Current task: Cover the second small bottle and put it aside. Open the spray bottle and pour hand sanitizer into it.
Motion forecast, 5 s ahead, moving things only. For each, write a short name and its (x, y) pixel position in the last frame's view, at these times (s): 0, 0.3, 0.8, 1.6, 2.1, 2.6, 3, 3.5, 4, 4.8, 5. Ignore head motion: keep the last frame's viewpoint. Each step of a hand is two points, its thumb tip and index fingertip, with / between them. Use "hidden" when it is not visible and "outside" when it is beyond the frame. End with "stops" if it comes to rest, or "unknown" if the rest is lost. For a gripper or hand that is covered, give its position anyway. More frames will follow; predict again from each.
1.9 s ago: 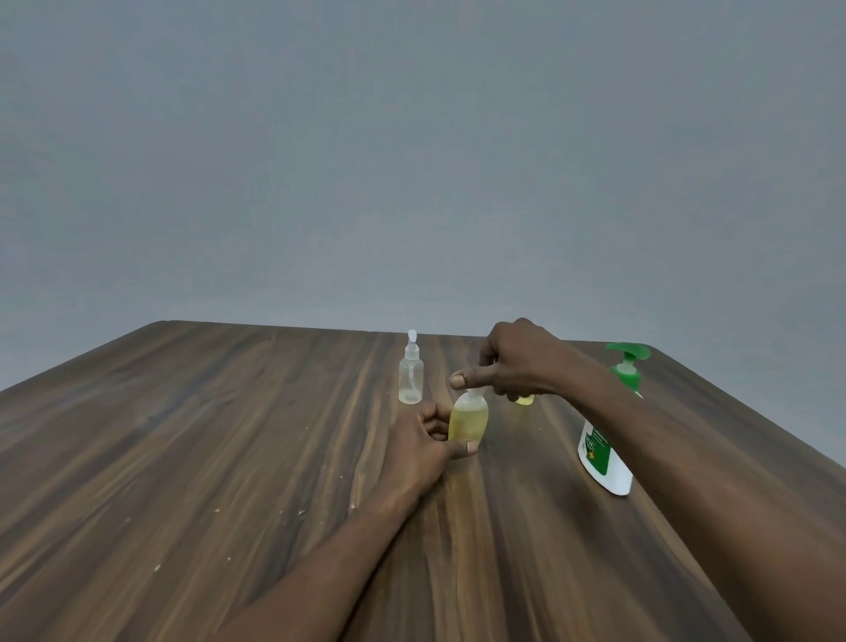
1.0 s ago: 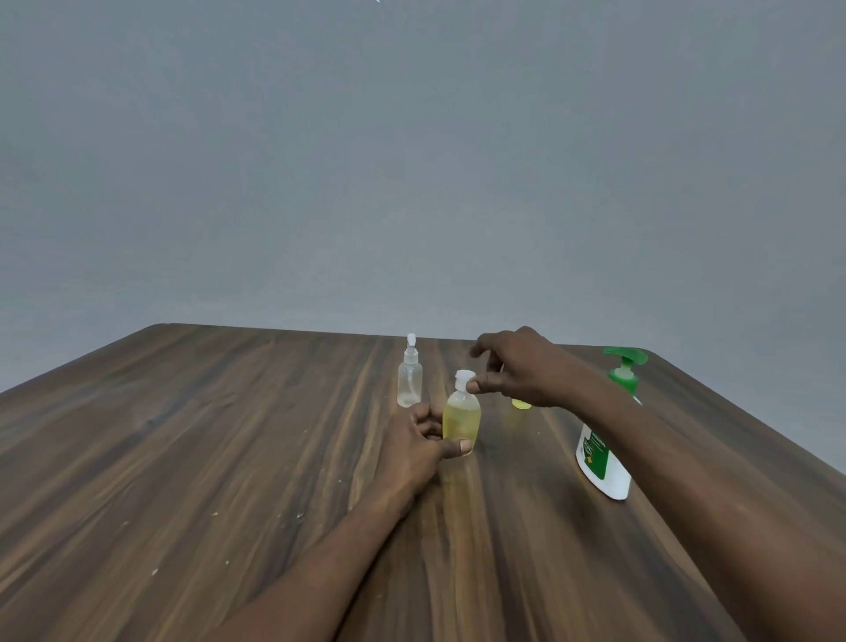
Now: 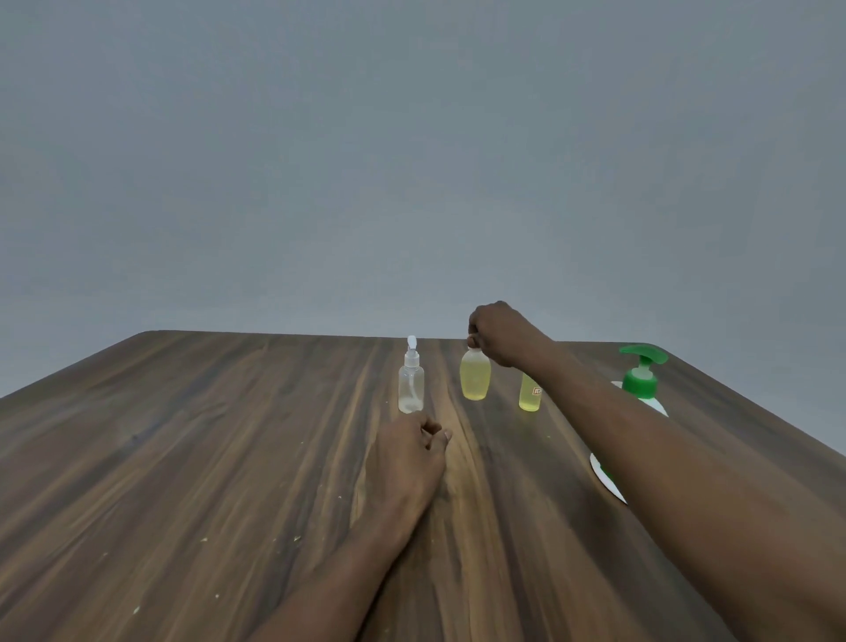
clear spray bottle: (411, 387) (411, 387) (411, 387) (411, 386) (432, 392) (495, 457) (489, 465) stops
white pump top: (412, 351) (412, 351) (412, 351) (412, 351) (432, 350) (496, 404) (489, 408) stops
left hand: (446, 426)/(440, 432) (452, 425)/(446, 436) (453, 427)/(446, 437) (426, 422)/(427, 426) (443, 424)/(410, 397) (496, 467)/(477, 435) (495, 475)/(472, 442) (499, 479)/(474, 444) (490, 479)/(470, 449) (492, 480)/(471, 448) (483, 476)/(477, 448)
right hand: (478, 334)/(481, 338) (476, 346)/(478, 349) (477, 346)/(477, 350) (408, 388)/(434, 383) (417, 392)/(437, 388) (467, 416)/(492, 410) (470, 421)/(484, 424) (474, 422)/(476, 424) (481, 416)/(479, 426) (477, 416)/(477, 426) (464, 418)/(483, 401)

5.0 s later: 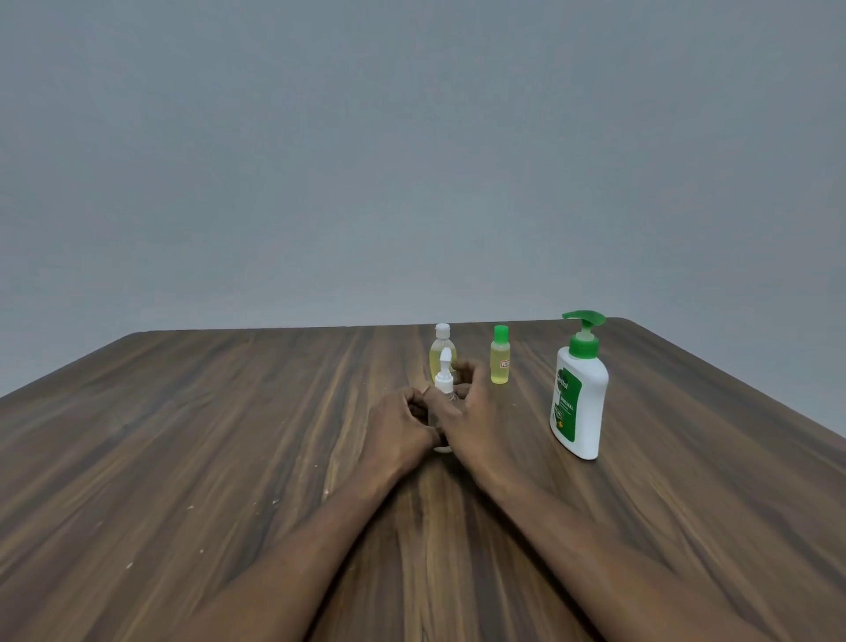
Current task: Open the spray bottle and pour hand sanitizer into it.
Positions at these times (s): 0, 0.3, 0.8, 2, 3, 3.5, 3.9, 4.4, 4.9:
clear spray bottle: (442, 422) (440, 421) (444, 419) (439, 412) (433, 399) (435, 382) (444, 373) (451, 352) (464, 350)
white pump top: (444, 373) (443, 369) (465, 317) (470, 406) stops
white and green sanitizer pump bottle: (579, 394) (579, 394) (579, 394) (579, 394) (521, 396) (519, 400) stops
left hand: (445, 438)/(442, 415) (453, 440)/(437, 416) (457, 437)/(437, 415) (448, 428)/(435, 405) (446, 409)/(438, 388) (438, 410)/(437, 368) (444, 396)/(436, 362) (452, 379)/(446, 342) (466, 373)/(459, 336)
right hand: (425, 386)/(444, 372) (438, 383)/(436, 376) (457, 332)/(455, 322) (483, 371)/(479, 356) (501, 384)/(524, 372) (498, 372)/(562, 297) (500, 369)/(525, 303) (501, 369)/(519, 303) (502, 372)/(514, 312)

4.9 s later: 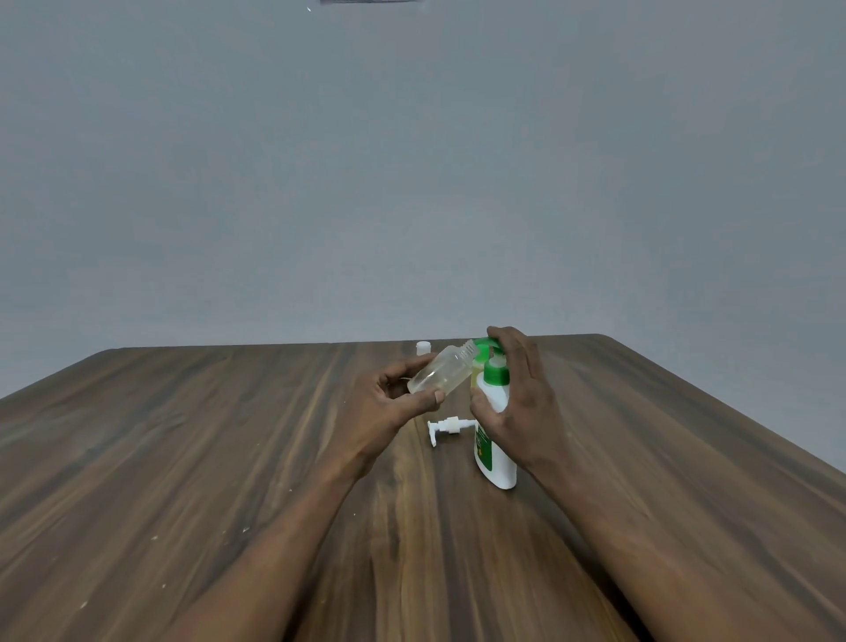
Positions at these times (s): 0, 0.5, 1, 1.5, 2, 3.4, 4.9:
left hand: (443, 394)/(437, 356) (433, 390)/(423, 348) (439, 402)/(420, 361) stops

